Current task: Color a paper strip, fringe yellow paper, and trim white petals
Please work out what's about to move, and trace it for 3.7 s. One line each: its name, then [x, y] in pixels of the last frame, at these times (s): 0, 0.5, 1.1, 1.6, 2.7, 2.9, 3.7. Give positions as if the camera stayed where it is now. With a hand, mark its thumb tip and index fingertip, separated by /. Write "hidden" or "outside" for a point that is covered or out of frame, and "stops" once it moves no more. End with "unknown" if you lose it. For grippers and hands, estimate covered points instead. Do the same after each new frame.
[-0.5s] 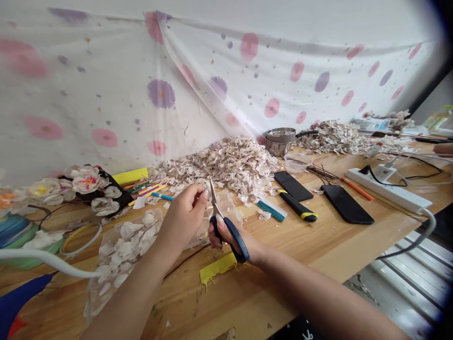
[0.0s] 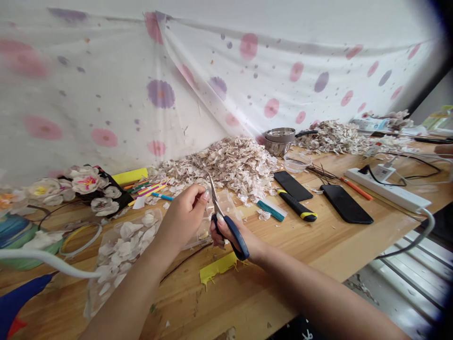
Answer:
blue-handled scissors: [220, 216] [220, 217] [221, 216] [222, 216] [226, 209] [226, 212] [232, 204]
white petal: [206, 190] [206, 188] [206, 190] [206, 191] [215, 231] [214, 231] hidden
left hand: [208, 194]/[206, 200] [207, 193]/[205, 198] [207, 193]/[205, 200] [208, 192]/[205, 199] [212, 237]/[201, 241] [212, 237]/[201, 241] [147, 239]/[148, 241]
right hand: [218, 219]/[220, 232] [216, 221]/[217, 233] [215, 220]/[220, 231] [214, 220]/[222, 234] [219, 211]/[223, 229] [215, 224]/[233, 238] [216, 211]/[228, 231]

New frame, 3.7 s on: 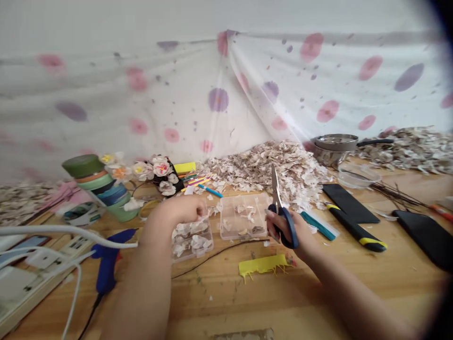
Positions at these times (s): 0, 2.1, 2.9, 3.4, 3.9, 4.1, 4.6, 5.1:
blue-handled scissors: [279, 208] [267, 216] [337, 267] [325, 255] [326, 261] stops
teal lighter: [318, 225] [318, 225] [318, 225] [318, 225] [310, 217] stops
left hand: [199, 221]/[199, 223] [244, 235]/[248, 238] [273, 263]/[282, 259] [261, 260]/[273, 255] [270, 264]/[273, 260] [274, 259]/[273, 257] [276, 254]/[272, 255] [275, 252]/[270, 256]
right hand: [265, 211]/[274, 233] [269, 222]/[278, 231] [355, 287]/[349, 282] [339, 269]/[331, 264] [319, 235]/[307, 229] [312, 235]/[309, 228] [318, 227]/[310, 227] [311, 236]/[302, 229]

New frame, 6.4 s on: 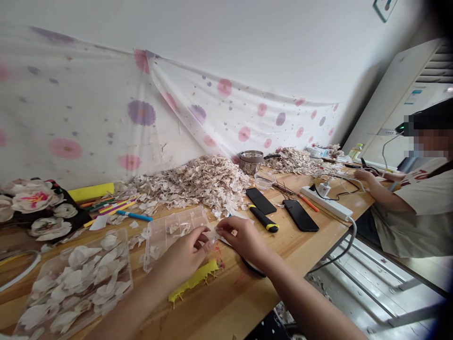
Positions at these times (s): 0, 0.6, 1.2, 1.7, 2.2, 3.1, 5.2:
blue-handled scissors: [255, 268] [255, 268] [255, 268] [255, 268] [255, 268] [238, 247] [189, 236]
white petal: [212, 235] [203, 231] [192, 227] [192, 227] [194, 224] [183, 213] [180, 206]
left hand: [212, 239]/[210, 230] [207, 233]/[208, 235] [193, 226]/[196, 231] [189, 229]/[193, 232] [192, 223]/[194, 230] [184, 214]/[183, 221] [178, 209]/[177, 214]
right hand: [220, 232]/[217, 231] [210, 232]/[205, 229] [197, 227]/[193, 230] [196, 227]/[196, 225] [194, 224]/[198, 219] [244, 253]/[242, 248] [185, 244]/[185, 249]

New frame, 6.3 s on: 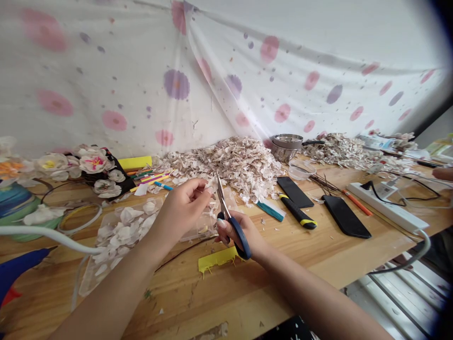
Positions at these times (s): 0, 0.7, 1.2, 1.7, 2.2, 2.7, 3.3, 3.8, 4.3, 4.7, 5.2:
blue-handled scissors: [227, 216] [230, 217] [231, 219] [238, 206] [246, 207] [239, 211] [229, 221] [231, 219] [230, 217] [231, 219] [234, 218]
white petal: [212, 185] [206, 188] [203, 189] [224, 218] [229, 213] [207, 181] [206, 180] [213, 190] [212, 191] [208, 188] [205, 189]
left hand: [213, 189]/[210, 192] [207, 189]/[203, 197] [202, 189]/[199, 198] [221, 216]/[212, 225] [228, 218]/[225, 226] [209, 186]/[208, 197] [207, 184]/[207, 195] [215, 193]/[212, 204] [214, 193]/[211, 204] [211, 192]/[207, 204] [207, 192]/[203, 204]
right hand: [218, 222]/[225, 231] [217, 225]/[233, 236] [216, 229]/[235, 235] [225, 213]/[235, 224] [232, 212]/[240, 214] [229, 218]/[227, 217] [224, 235]/[221, 232] [229, 229]/[225, 231] [226, 227]/[226, 233] [224, 228]/[230, 233] [223, 228]/[237, 235]

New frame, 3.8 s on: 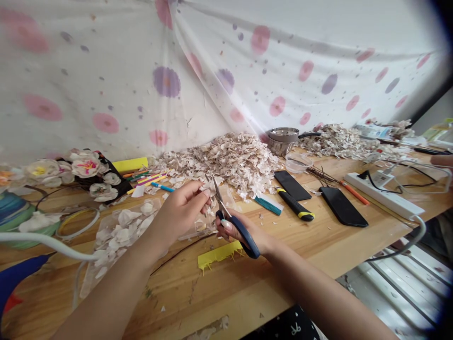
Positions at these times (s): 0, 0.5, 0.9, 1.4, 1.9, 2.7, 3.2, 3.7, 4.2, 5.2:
blue-handled scissors: [226, 215] [226, 214] [226, 215] [230, 215] [233, 206] [234, 205] [235, 202] [225, 214] [222, 220] [223, 218]
white petal: [207, 188] [206, 189] [202, 186] [199, 188] [218, 213] [220, 217] [219, 204] [198, 187] [203, 189] [203, 189]
left hand: [209, 191]/[207, 202] [208, 191]/[205, 202] [205, 190]/[202, 202] [202, 190]/[198, 202] [215, 215]/[208, 225] [218, 220]/[213, 226] [218, 205]/[215, 209] [199, 191]/[196, 193] [203, 193]/[202, 195] [204, 194]/[203, 198]
right hand: [223, 226]/[221, 228] [221, 224]/[223, 230] [219, 225]/[226, 230] [219, 225]/[234, 231] [222, 212]/[234, 226] [221, 214]/[234, 226] [225, 207]/[230, 220] [227, 217]/[219, 234] [219, 232]/[221, 237] [221, 228]/[222, 235]

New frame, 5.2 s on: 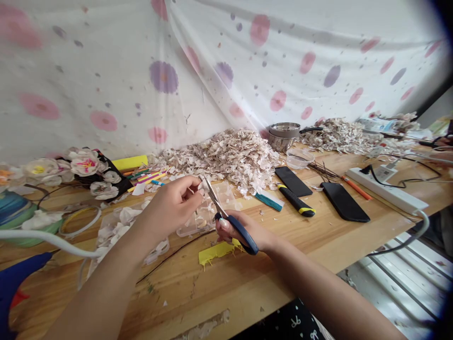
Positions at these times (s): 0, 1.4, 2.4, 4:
blue-handled scissors: [223, 214] [232, 214] [241, 216] hidden
white petal: [202, 186] [197, 192] [200, 204] [211, 197]
left hand: [203, 191]/[202, 195] [200, 193]/[197, 199] [203, 207]/[200, 210] [210, 193]/[209, 192]
right hand: [221, 224]/[223, 231] [221, 231]/[237, 232] [236, 231]/[254, 232] unknown

